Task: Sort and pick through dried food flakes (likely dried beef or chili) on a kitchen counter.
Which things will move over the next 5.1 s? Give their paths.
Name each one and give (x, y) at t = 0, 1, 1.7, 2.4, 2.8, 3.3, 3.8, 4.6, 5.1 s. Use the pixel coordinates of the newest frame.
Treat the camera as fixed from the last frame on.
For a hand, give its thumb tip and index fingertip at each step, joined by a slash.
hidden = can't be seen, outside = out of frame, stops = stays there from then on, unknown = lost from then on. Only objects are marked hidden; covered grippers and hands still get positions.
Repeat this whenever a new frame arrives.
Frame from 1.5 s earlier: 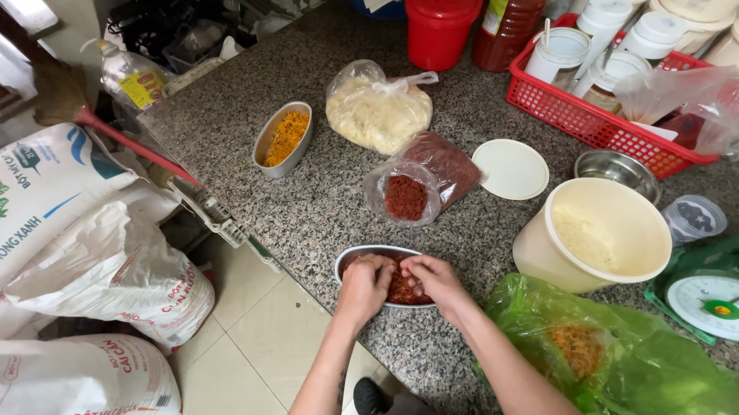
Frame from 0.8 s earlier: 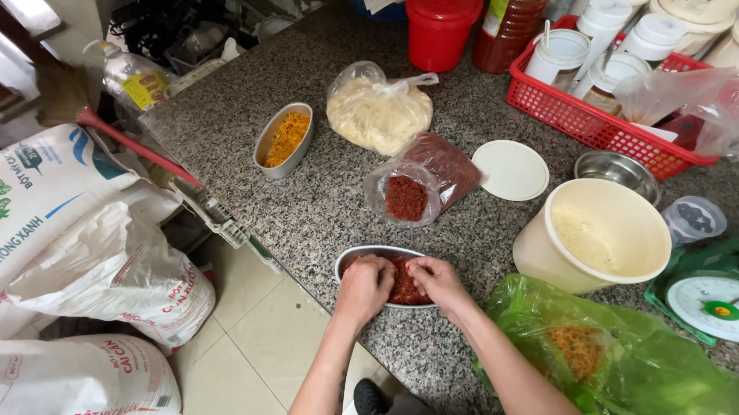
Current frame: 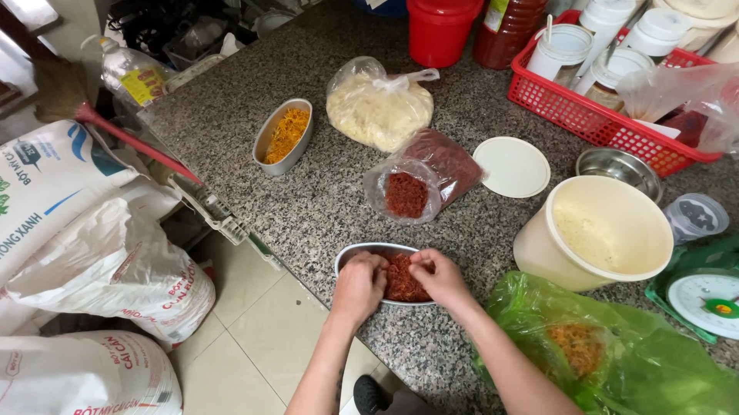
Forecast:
left hand: (382, 274)/(384, 271) (393, 266)/(394, 266) (396, 276)/(393, 273) (391, 268)/(390, 272) (388, 272)/(386, 270) (409, 279)/(409, 263) (400, 268)/(399, 268) (391, 265)/(394, 267) (399, 271)/(401, 270)

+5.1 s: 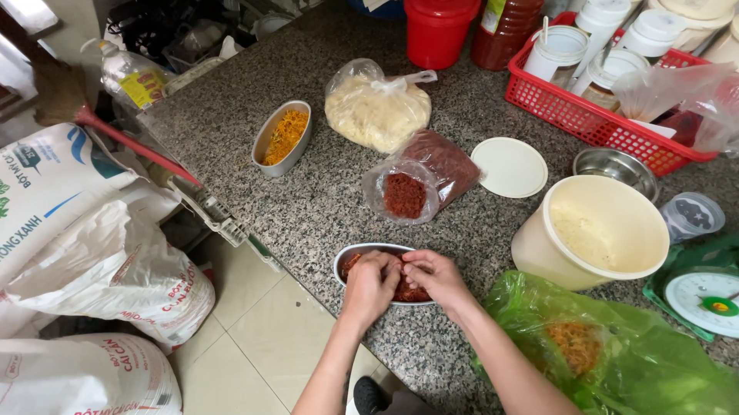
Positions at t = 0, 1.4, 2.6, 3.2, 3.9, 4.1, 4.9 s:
right hand: (407, 269)/(407, 257) (416, 268)/(406, 264) (411, 269)/(408, 265) (409, 269)/(406, 268) (412, 267)/(406, 270) (413, 268)/(408, 271) (424, 276)/(412, 268)

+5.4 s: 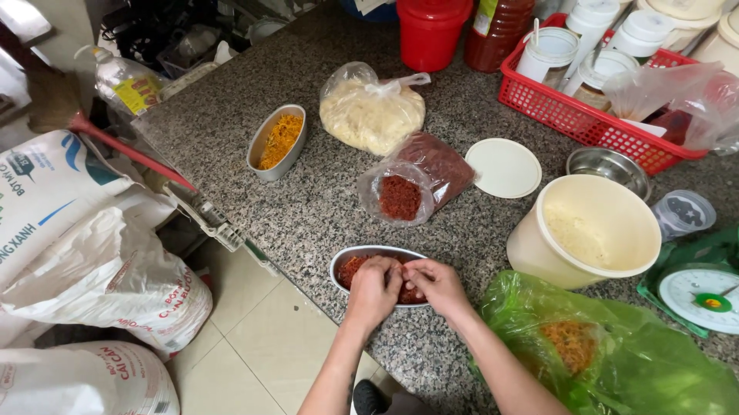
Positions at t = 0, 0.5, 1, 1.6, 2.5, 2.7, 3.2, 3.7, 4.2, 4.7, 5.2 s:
clump of red dried meat shreds: (404, 277) (408, 275) (399, 276) (397, 279) (388, 281) (400, 286) (408, 284) (403, 284) (400, 289) (405, 286) (406, 285)
left hand: (398, 274)/(400, 274) (404, 275)/(401, 279) (382, 278)/(388, 272) (389, 284)/(389, 280) (368, 279)/(379, 268) (403, 291)/(407, 270) (406, 291)/(410, 279) (392, 281)/(396, 276) (402, 283)/(404, 282) (399, 284)/(399, 287) (408, 290)/(411, 279)
right hand: (412, 275)/(407, 269) (411, 274)/(408, 268) (412, 277)/(417, 271) (403, 288)/(408, 272) (416, 280)/(408, 261) (412, 287)/(404, 264) (421, 278)/(418, 270) (427, 272)/(416, 264) (405, 285)/(403, 282) (415, 281)/(411, 281) (426, 283)/(412, 266)

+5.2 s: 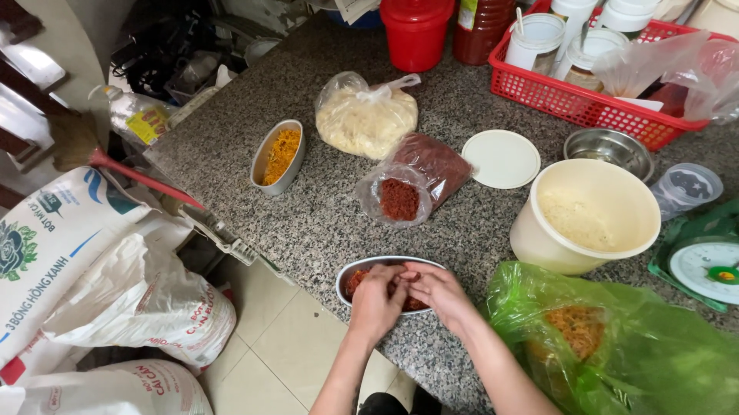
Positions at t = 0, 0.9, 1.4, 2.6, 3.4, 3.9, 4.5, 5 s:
left hand: (404, 287)/(406, 276) (399, 281)/(401, 282) (396, 280)/(398, 286) (403, 284)/(405, 282) (401, 280)/(403, 282) (394, 268)/(401, 278) (401, 280)/(405, 282) (405, 283)/(407, 282)
right hand: (422, 278)/(408, 263) (407, 279)/(402, 266) (412, 280)/(408, 267) (413, 279)/(409, 279) (409, 285)/(405, 281) (408, 280)/(406, 277) (417, 272)/(410, 277) (414, 281)/(409, 282)

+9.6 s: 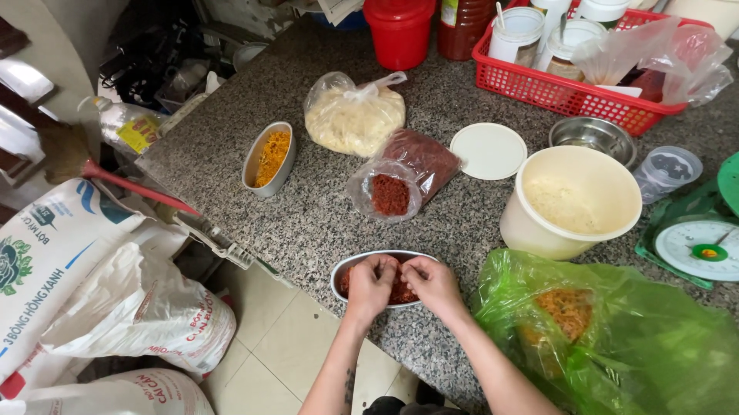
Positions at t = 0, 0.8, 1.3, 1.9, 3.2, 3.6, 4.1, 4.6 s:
left hand: (394, 266)/(399, 268) (383, 266)/(388, 268) (397, 267)/(398, 272) (383, 263)/(387, 270) (392, 264)/(393, 265) (396, 268)/(398, 267) (401, 277)/(396, 281) (400, 280)/(399, 280)

